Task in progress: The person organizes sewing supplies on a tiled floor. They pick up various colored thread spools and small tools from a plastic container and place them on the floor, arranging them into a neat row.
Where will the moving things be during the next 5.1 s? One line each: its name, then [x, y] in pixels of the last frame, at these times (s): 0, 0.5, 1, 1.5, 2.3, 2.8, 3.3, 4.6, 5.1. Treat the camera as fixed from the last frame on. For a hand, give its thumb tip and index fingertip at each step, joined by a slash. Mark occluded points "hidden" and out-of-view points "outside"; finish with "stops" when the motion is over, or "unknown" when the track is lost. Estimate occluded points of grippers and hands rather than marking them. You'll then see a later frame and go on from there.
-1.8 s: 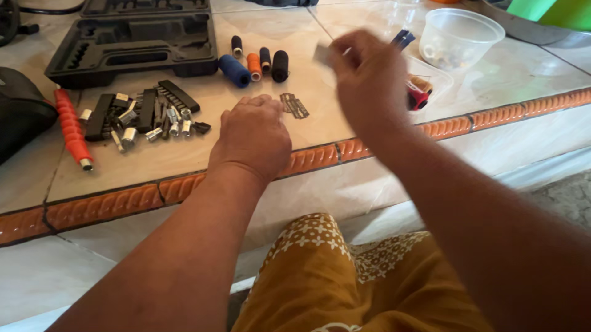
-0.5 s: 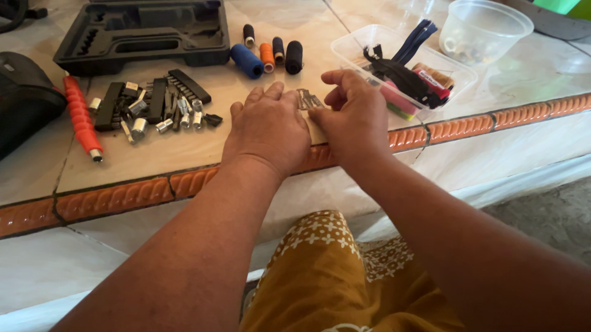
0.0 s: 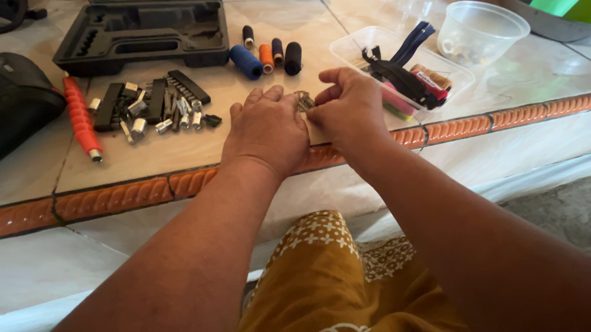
steel razor blade: [307, 101] [324, 64] [348, 71] hidden hidden hidden hidden hidden hidden
steel razor blade: [301, 99] [301, 99] [301, 99] [301, 99] [301, 99] [301, 99] [301, 99] [301, 109] [303, 111]
navy blue zipper: [412, 44] [412, 44] [412, 44] [401, 44] [389, 43] [412, 34] [353, 53] [418, 74] [418, 74]
left hand: [298, 113]/[296, 98] [294, 118]/[292, 107] [295, 116]/[293, 104] [296, 118]/[294, 106] [297, 120]/[293, 110] [296, 118]/[291, 110] [297, 118]/[292, 108] [291, 117]/[287, 115] [296, 115]/[288, 113]
right hand: [312, 113]/[321, 77] [337, 72]/[337, 38] [360, 89]/[375, 79] [362, 37]/[382, 63] [384, 3]/[398, 31] [380, 51]/[388, 47] [342, 85]/[349, 69] [295, 117]/[304, 81] [298, 116]/[304, 75]

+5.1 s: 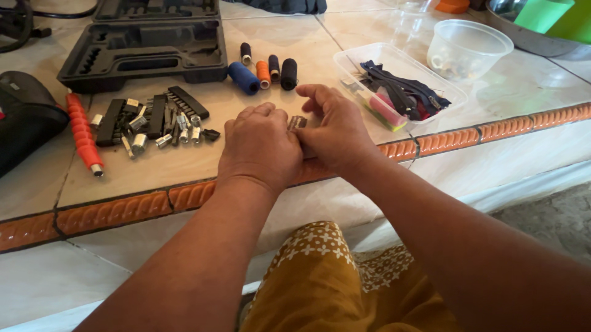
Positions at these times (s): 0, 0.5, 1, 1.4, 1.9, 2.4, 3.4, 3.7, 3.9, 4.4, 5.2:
steel razor blade: [296, 124] [301, 129] [303, 164] [313, 137] hidden hidden hidden hidden hidden hidden hidden
large black thread spool: [289, 74] [289, 74] [289, 74] [289, 74] [289, 74] [289, 74] [305, 102] [314, 114] [317, 117] [333, 94] [349, 89]
left hand: [290, 127]/[283, 125] [282, 121]/[283, 115] [269, 120]/[275, 110] [274, 124]/[279, 113] [275, 128]/[279, 125] [287, 130]/[282, 119] [286, 133]/[278, 131] stops
right hand: [293, 128]/[297, 89] [297, 136]/[302, 118] [311, 184]/[303, 160] [318, 134]/[314, 129] [368, 68]/[365, 51] [294, 104]/[299, 68] [301, 114]/[300, 103] [309, 127]/[309, 114] [314, 130]/[313, 115] [337, 107]/[336, 91] [315, 73]/[319, 55]

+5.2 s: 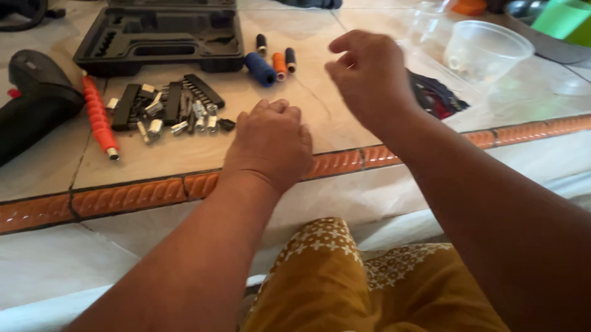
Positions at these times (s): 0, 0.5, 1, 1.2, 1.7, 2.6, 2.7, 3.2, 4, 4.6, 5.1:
large black thread spool: [382, 83] [395, 80] stops
slim navy thread spool: [290, 60] [287, 57] [305, 91] [318, 101] [344, 55] [359, 83] [346, 58] [349, 123] [337, 122] [388, 93] [426, 71]
left hand: [305, 127]/[294, 125] [296, 136]/[293, 125] [297, 100]/[278, 62] [310, 104]/[304, 97] [331, 56]/[328, 62] [339, 70]/[339, 80] [323, 53]/[327, 58] [344, 117]/[336, 114] [329, 114]/[329, 120] [310, 105]/[303, 101] [281, 106]/[285, 89]
right hand: [334, 67]/[339, 48] [290, 70]/[295, 64] [321, 82]/[317, 82] [334, 86]/[326, 91] [367, 91]/[359, 90] [368, 86]/[359, 96] [358, 93]/[354, 103] [360, 106]/[360, 108] [366, 126]/[348, 115] [422, 70]/[431, 51] [294, 93]/[296, 55]

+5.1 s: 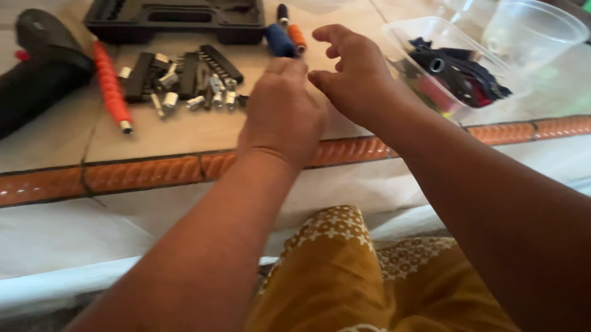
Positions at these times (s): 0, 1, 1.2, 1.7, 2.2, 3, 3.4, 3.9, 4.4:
orange thread spool: [296, 38] [328, 78] [334, 90] [368, 87] [450, 43] stops
large blue thread spool: [281, 41] [281, 41] [281, 41] [281, 41] [281, 41] [284, 44] [313, 72] [435, 21] [446, 52]
left hand: [301, 89]/[305, 70] [320, 93]/[317, 95] [327, 103]/[319, 111] [318, 109]/[315, 116] [291, 84]/[294, 52] [291, 88]/[289, 45] [296, 93]/[296, 56] [290, 98]/[294, 66] [287, 91]/[284, 57]
right hand: [314, 75]/[319, 33] [332, 99]/[330, 91] [341, 116]/[337, 103] [387, 101]/[379, 91] [372, 49]/[372, 26] [283, 94]/[289, 73] [310, 90]/[311, 84] [437, 17]/[435, 4] [301, 67]/[298, 22]

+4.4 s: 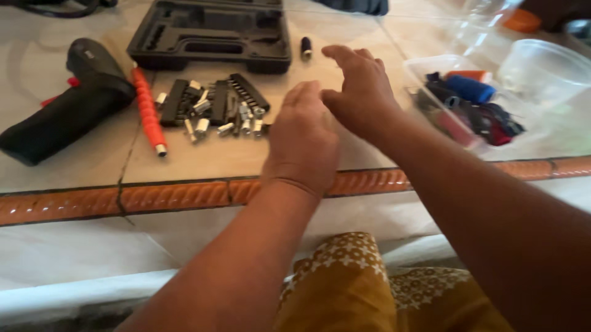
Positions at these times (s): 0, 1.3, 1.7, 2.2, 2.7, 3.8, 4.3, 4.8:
small black thread spool: [306, 48] [472, 27] [472, 107] hidden hidden hidden hidden hidden
left hand: [316, 115]/[315, 82] [322, 122]/[324, 91] [336, 133]/[332, 133] [339, 131]/[333, 132] [339, 131]/[336, 128] [329, 115]/[323, 83] [324, 114]/[323, 107] [326, 123]/[324, 91]
right hand: [328, 91]/[328, 48] [433, 82]/[469, 46] [445, 111]/[460, 120] [446, 97]/[483, 80] [477, 81]/[491, 53] [336, 116]/[335, 108] [339, 119]/[333, 112] [434, 98]/[435, 92]

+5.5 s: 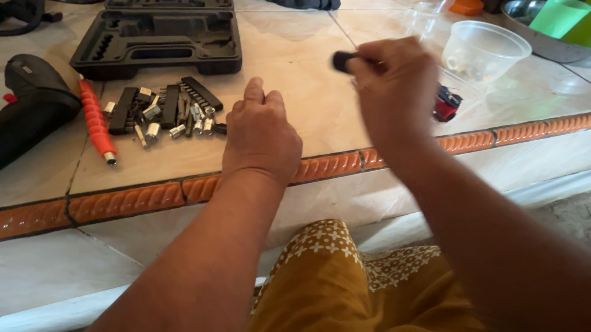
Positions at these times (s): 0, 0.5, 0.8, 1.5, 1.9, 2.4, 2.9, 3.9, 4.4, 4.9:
large black thread spool: [352, 63] [264, 85] [271, 78] stops
orange thread spool: [398, 58] [398, 58] [398, 58] [398, 58] [398, 58] [398, 58] [398, 58] [398, 58] [386, 57] [380, 57]
large blue thread spool: [407, 71] [407, 71] [407, 71] [407, 71] [394, 71] [386, 70] [397, 51] [291, 73] stops
left hand: [279, 122]/[274, 101] [274, 107]/[269, 89] [280, 117]/[277, 81] [281, 119]/[278, 100] [283, 119]/[283, 101] [280, 118]/[273, 87] [273, 115]/[266, 77] [283, 113]/[275, 82] [277, 117]/[284, 102] [279, 119]/[285, 106]
right hand: [354, 65]/[359, 56] [284, 103]/[283, 87] [319, 117]/[317, 99] [362, 125]/[374, 102] [402, 64]/[419, 48] [395, 74]/[406, 59] [399, 54]/[408, 36] [303, 91]/[299, 70] [350, 72]/[346, 51] [391, 66]/[389, 48]

